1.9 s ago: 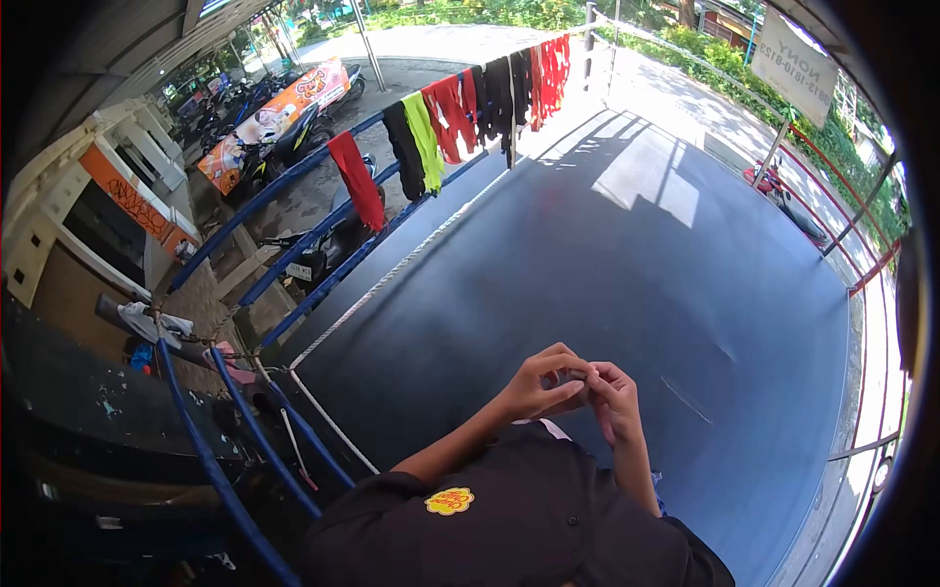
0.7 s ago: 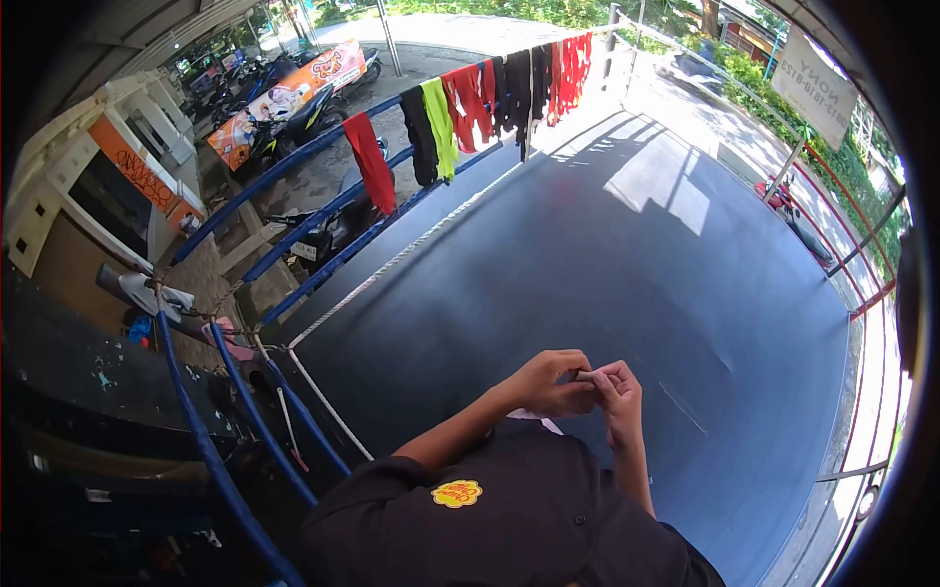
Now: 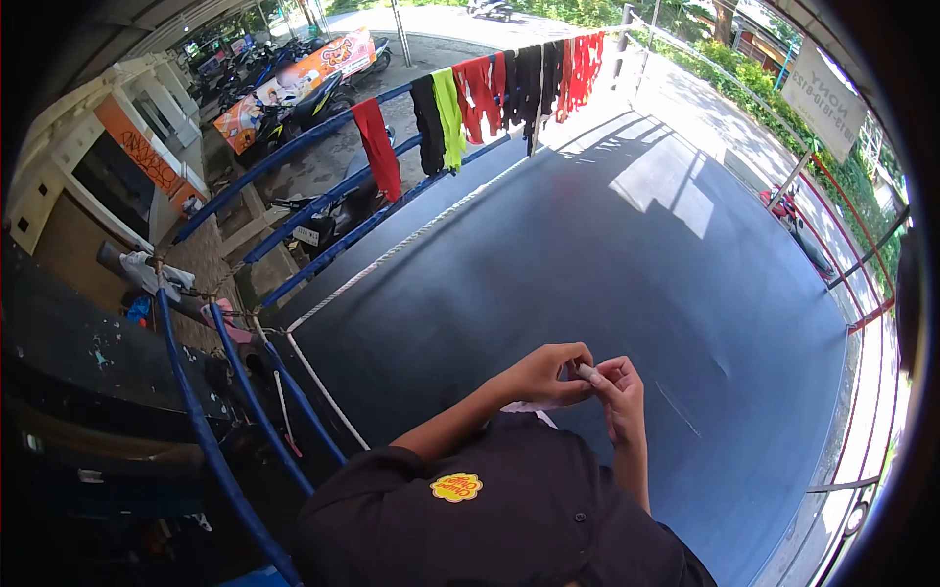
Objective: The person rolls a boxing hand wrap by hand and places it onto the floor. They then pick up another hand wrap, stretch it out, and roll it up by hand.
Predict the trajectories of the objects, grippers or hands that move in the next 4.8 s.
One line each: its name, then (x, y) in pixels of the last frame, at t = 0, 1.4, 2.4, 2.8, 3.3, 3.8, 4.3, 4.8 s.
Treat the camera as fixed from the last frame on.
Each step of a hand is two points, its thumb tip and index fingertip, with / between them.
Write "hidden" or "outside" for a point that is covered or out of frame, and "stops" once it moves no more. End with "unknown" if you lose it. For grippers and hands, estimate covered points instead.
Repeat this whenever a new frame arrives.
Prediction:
pale pink boxing hand wrap: (586, 371) (573, 343) (490, 261) (484, 244) (492, 242) (529, 267) (595, 298) (606, 309)
left hand: (589, 387)/(591, 370) (578, 353)/(584, 343) (489, 266)/(497, 259) (482, 248)/(491, 243) (489, 246)/(499, 236) (529, 274)/(537, 263) (594, 302)/(598, 290) (603, 307)/(605, 305)
right hand: (596, 374)/(602, 365) (591, 344)/(589, 341) (502, 265)/(508, 258) (488, 248)/(497, 239) (501, 244)/(507, 240) (542, 269)/(543, 265) (603, 303)/(606, 296) (614, 312)/(615, 306)

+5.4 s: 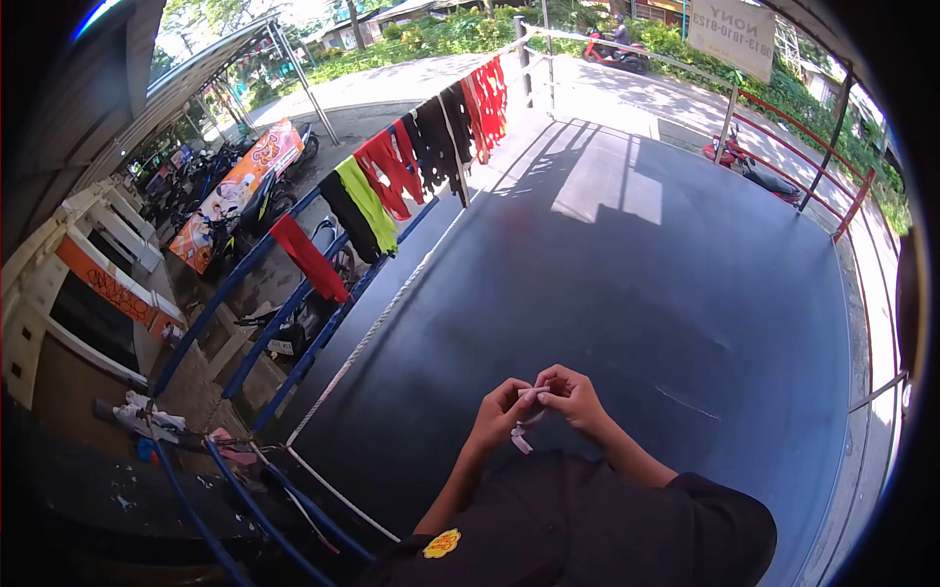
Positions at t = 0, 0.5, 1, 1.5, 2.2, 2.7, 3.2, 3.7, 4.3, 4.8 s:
pale pink boxing hand wrap: (533, 393) (540, 403) (536, 402) (526, 402) (533, 404) (544, 414) (554, 417) stops
left hand: (530, 393)/(534, 391) (536, 400)/(540, 403) (537, 406)/(538, 391) (525, 401)/(528, 393) (537, 406)/(536, 399) (536, 405)/(548, 413) (559, 429)/(563, 432) (558, 421)/(570, 424) (563, 415)/(570, 423) (562, 429)/(562, 411)
right hand: (538, 396)/(539, 386) (546, 403)/(544, 395) (546, 402)/(546, 394) (538, 398)/(536, 393) (544, 406)/(546, 396) (546, 413)/(548, 404) (562, 414)/(564, 412) (570, 430)/(570, 421) (575, 428)/(573, 418) (571, 412)/(559, 410)

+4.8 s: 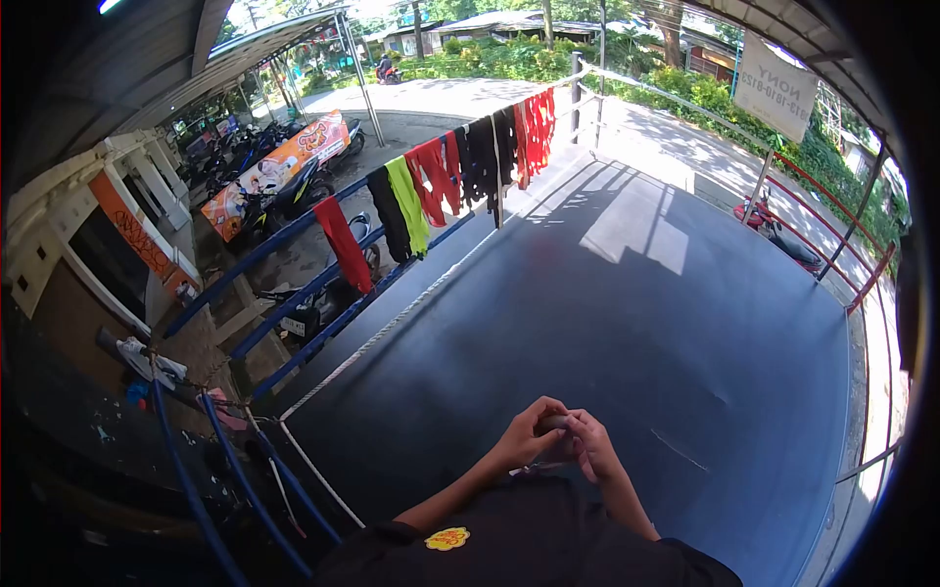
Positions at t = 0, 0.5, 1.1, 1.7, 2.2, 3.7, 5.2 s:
pale pink boxing hand wrap: (557, 423) (542, 418) (544, 414) (529, 434) (452, 470) (479, 438) (511, 411)
left hand: (562, 429)/(564, 412) (542, 428)/(543, 409) (543, 424)/(542, 409) (532, 437)/(528, 423) (443, 473)/(448, 457) (479, 450)/(480, 425) (513, 417)/(511, 401)
right hand: (572, 415)/(561, 414) (553, 413)/(544, 415) (555, 415)/(548, 402) (548, 426)/(535, 426) (459, 474)/(455, 454) (489, 439)/(483, 436) (516, 432)/(517, 389)

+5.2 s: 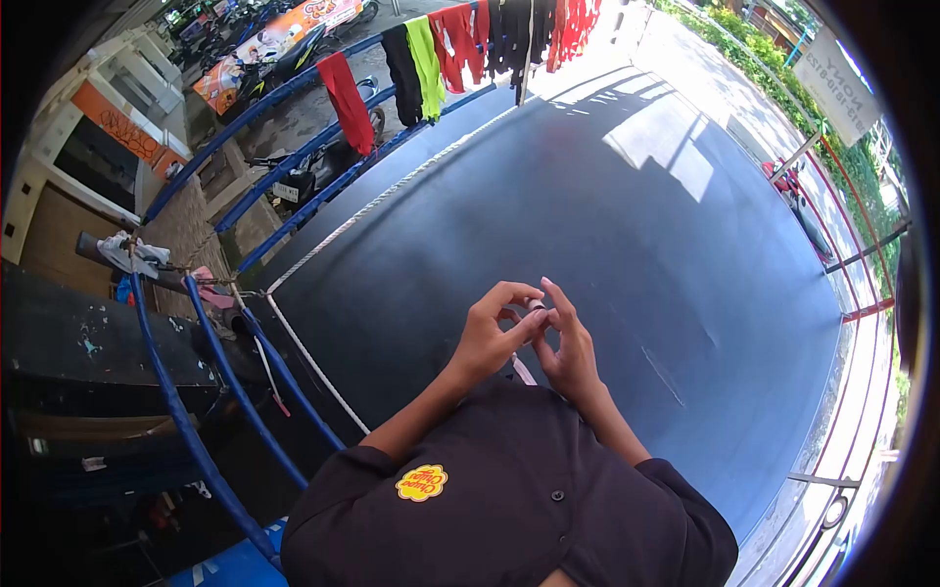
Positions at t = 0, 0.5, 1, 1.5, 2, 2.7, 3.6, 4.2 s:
pale pink boxing hand wrap: (535, 307) (545, 312) (545, 326) (563, 334) (561, 338) (571, 343) (560, 324) (526, 305)
left hand: (536, 314)/(536, 294) (541, 332)/(534, 284) (549, 343)/(551, 303) (550, 339)/(562, 324) (555, 347)/(562, 331) (566, 354)/(578, 339) (561, 336)/(572, 316) (533, 318)/(534, 299)
right hand: (535, 332)/(547, 282) (556, 330)/(559, 307) (549, 337)/(545, 321) (553, 343)/(539, 331) (564, 338)/(543, 336) (588, 335)/(562, 337) (573, 325)/(565, 318) (546, 300)/(536, 296)

